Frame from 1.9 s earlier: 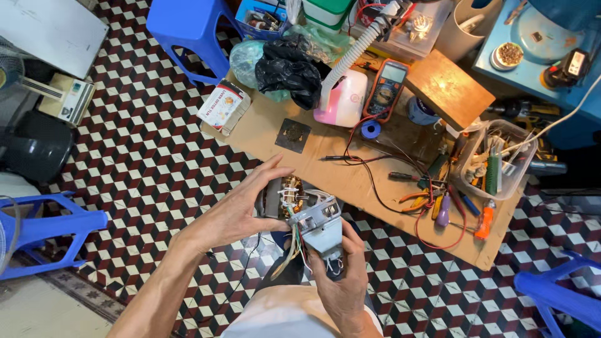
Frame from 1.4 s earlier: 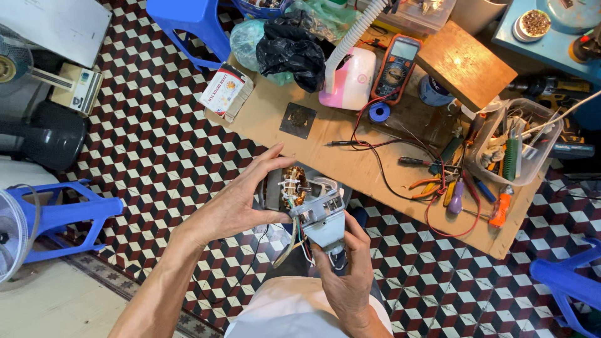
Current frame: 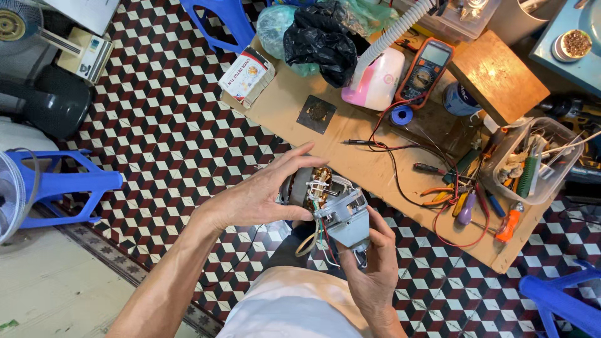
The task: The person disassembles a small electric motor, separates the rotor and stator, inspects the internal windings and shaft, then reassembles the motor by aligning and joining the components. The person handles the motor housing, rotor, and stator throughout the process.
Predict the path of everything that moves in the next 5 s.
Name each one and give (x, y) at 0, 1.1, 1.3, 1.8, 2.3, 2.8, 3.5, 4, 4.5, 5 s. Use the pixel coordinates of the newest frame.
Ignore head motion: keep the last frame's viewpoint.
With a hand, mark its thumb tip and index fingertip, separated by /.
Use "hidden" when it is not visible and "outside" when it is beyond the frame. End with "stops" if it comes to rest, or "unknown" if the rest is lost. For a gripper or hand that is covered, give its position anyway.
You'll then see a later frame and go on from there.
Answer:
grey electric fan motor: (327, 203) (330, 170) (331, 166) (330, 175) (327, 176) (333, 172) (333, 178) (331, 181) (326, 187) (324, 181)
left hand: (309, 222)/(324, 163) (306, 209)/(316, 140) (306, 207)/(316, 140) (309, 215)/(321, 142) (314, 218)/(316, 142) (306, 208)/(305, 145) (307, 216)/(309, 150) (310, 221)/(310, 153) (312, 229)/(312, 154) (315, 227)/(315, 152)
right hand: (339, 244)/(358, 226) (370, 191)/(379, 157) (373, 187)/(382, 154) (371, 192)/(375, 159) (388, 181)/(371, 155) (362, 168)/(379, 148) (356, 164)/(370, 154) (367, 167)/(367, 160) (351, 173)/(362, 164) (347, 169)/(360, 163)

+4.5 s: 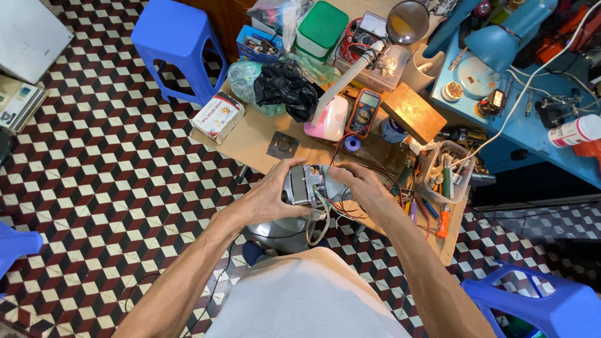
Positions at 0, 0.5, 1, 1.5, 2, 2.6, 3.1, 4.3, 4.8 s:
grey electric fan motor: (316, 185) (313, 181) (314, 180) (307, 177) (299, 166) (298, 167) (291, 170) (291, 167) (285, 159)
beige wire sleeve: (323, 231) (323, 231) (323, 231) (323, 231) (323, 231) (323, 231) (292, 193) (306, 187) (294, 182)
left hand: (311, 216)/(303, 160) (313, 214)/(305, 158) (310, 211)/(304, 158) (310, 208)/(288, 144) (294, 191)/(258, 164) (282, 187)/(260, 180) (301, 202)/(266, 190) (294, 192)/(284, 182) (291, 195)/(285, 188)
right hand: (335, 170)/(337, 170) (331, 168)/(335, 170) (328, 169)/(334, 171) (330, 163)/(333, 161) (333, 151)/(330, 157) (328, 154)/(321, 156) (321, 164)/(307, 167) (317, 164)/(305, 166) (316, 145)/(309, 149)

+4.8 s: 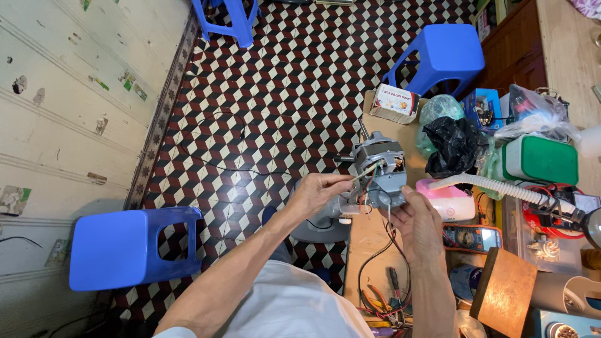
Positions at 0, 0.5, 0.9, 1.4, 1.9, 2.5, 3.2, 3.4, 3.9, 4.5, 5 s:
grey electric fan motor: (379, 167) (385, 167) (392, 172) (392, 182) (386, 190) (383, 198) (381, 203) stops
beige wire sleeve: (362, 175) (365, 175) (370, 171) (363, 179) (363, 179) (374, 207) (345, 219) (344, 216) (352, 222) stops
left hand: (347, 186)/(351, 180) (359, 192)/(364, 191) (366, 194)/(368, 187) (364, 198)/(402, 141) (359, 204)/(397, 167) (353, 207)/(392, 173) (354, 209)/(395, 182) (363, 214)/(393, 185) (358, 212)/(397, 188) (349, 214)/(394, 188) (359, 212)/(394, 188)
right hand: (408, 190)/(400, 188) (422, 188)/(412, 186) (427, 191)/(420, 190) (426, 200)/(421, 200) (436, 234)/(429, 226) (363, 224)/(364, 218) (356, 219)/(359, 212) (354, 216)/(355, 209) (346, 224)/(346, 217) (353, 224)/(355, 219) (353, 224)/(356, 217)

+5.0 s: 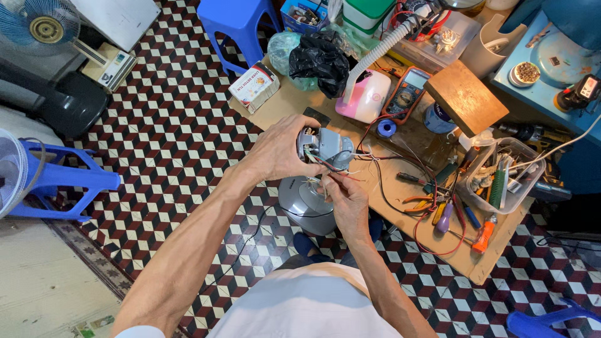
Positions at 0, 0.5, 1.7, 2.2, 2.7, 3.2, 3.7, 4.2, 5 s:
grey electric fan motor: (324, 148) (323, 146) (320, 162) (327, 152) (317, 152) (314, 149) (298, 146) (303, 146) (301, 165)
beige wire sleeve: (325, 186) (318, 182) (377, 224) hidden hidden hidden hidden hidden hidden
left hand: (318, 172)/(314, 127) (319, 172)/(312, 127) (316, 188)/(313, 139) (327, 182)/(318, 133) (322, 177)/(305, 126) (315, 175)/(301, 114) (306, 177)/(263, 128) (308, 177)/(269, 136) (306, 195)/(263, 157)
right hand: (328, 180)/(324, 174) (316, 192)/(314, 187) (378, 218)/(378, 210) (429, 211)/(451, 196) (415, 174)/(415, 163) (322, 123)/(312, 124) (324, 140)/(318, 134) (330, 141)/(324, 134) (449, 155)/(447, 153)

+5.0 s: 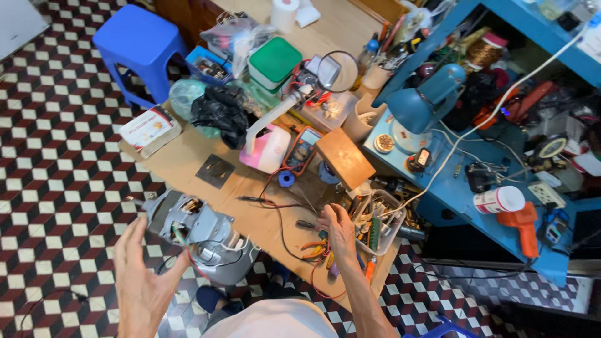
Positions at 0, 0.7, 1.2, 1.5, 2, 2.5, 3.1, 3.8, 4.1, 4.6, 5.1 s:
grey electric fan motor: (186, 222) (184, 212) (178, 213) (164, 222) (177, 215) (181, 217) (183, 207) (198, 209) (213, 215) (215, 223) (213, 235)
wooden block: (345, 159) (345, 159) (338, 156) (332, 156) (318, 207) (327, 216) (314, 191) stops
black plastic bag: (221, 115) (221, 115) (221, 115) (221, 115) (221, 115) (221, 115) (221, 115) (213, 106) (218, 100) (192, 80) (205, 161)
left hand: (190, 253)/(141, 215) (198, 240)/(140, 216) (182, 245)/(126, 224) (175, 244)/(119, 226) (192, 240)/(133, 222) (192, 242)/(133, 224) (194, 232)/(138, 211) (211, 240)/(156, 216) (217, 244)/(173, 222) (218, 248)/(174, 230) (215, 262)/(170, 241)
right hand: (329, 206)/(330, 203) (348, 196)/(343, 200) (332, 181)/(359, 154) (330, 186)/(354, 149) (317, 234)/(339, 204) (327, 241)/(346, 216) (323, 217)/(331, 183) (230, 130)/(236, 91) (230, 88)/(234, 73) (211, 54)/(206, 51) (256, 149)/(270, 148)

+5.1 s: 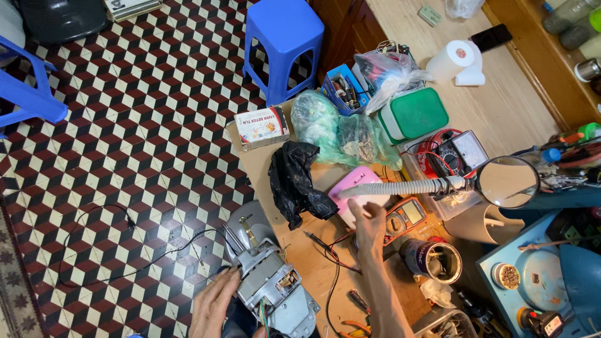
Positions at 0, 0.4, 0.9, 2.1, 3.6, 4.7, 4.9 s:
grey electric fan motor: (274, 289) (273, 292) (272, 292) (258, 297) (226, 275) (243, 250) (246, 245)
pink gooseneck magnifier lamp: (359, 195) (360, 201) (364, 207) stops
left hand: (263, 322)/(233, 274) (263, 321)/(230, 273) (261, 322)/(229, 274) (225, 304)/(225, 291) (205, 277)/(188, 235) unknown
right hand: (351, 202)/(364, 203) (373, 194)/(372, 197) (380, 198)/(378, 204) (334, 164)/(345, 162) (397, 292)/(398, 289) outside outside

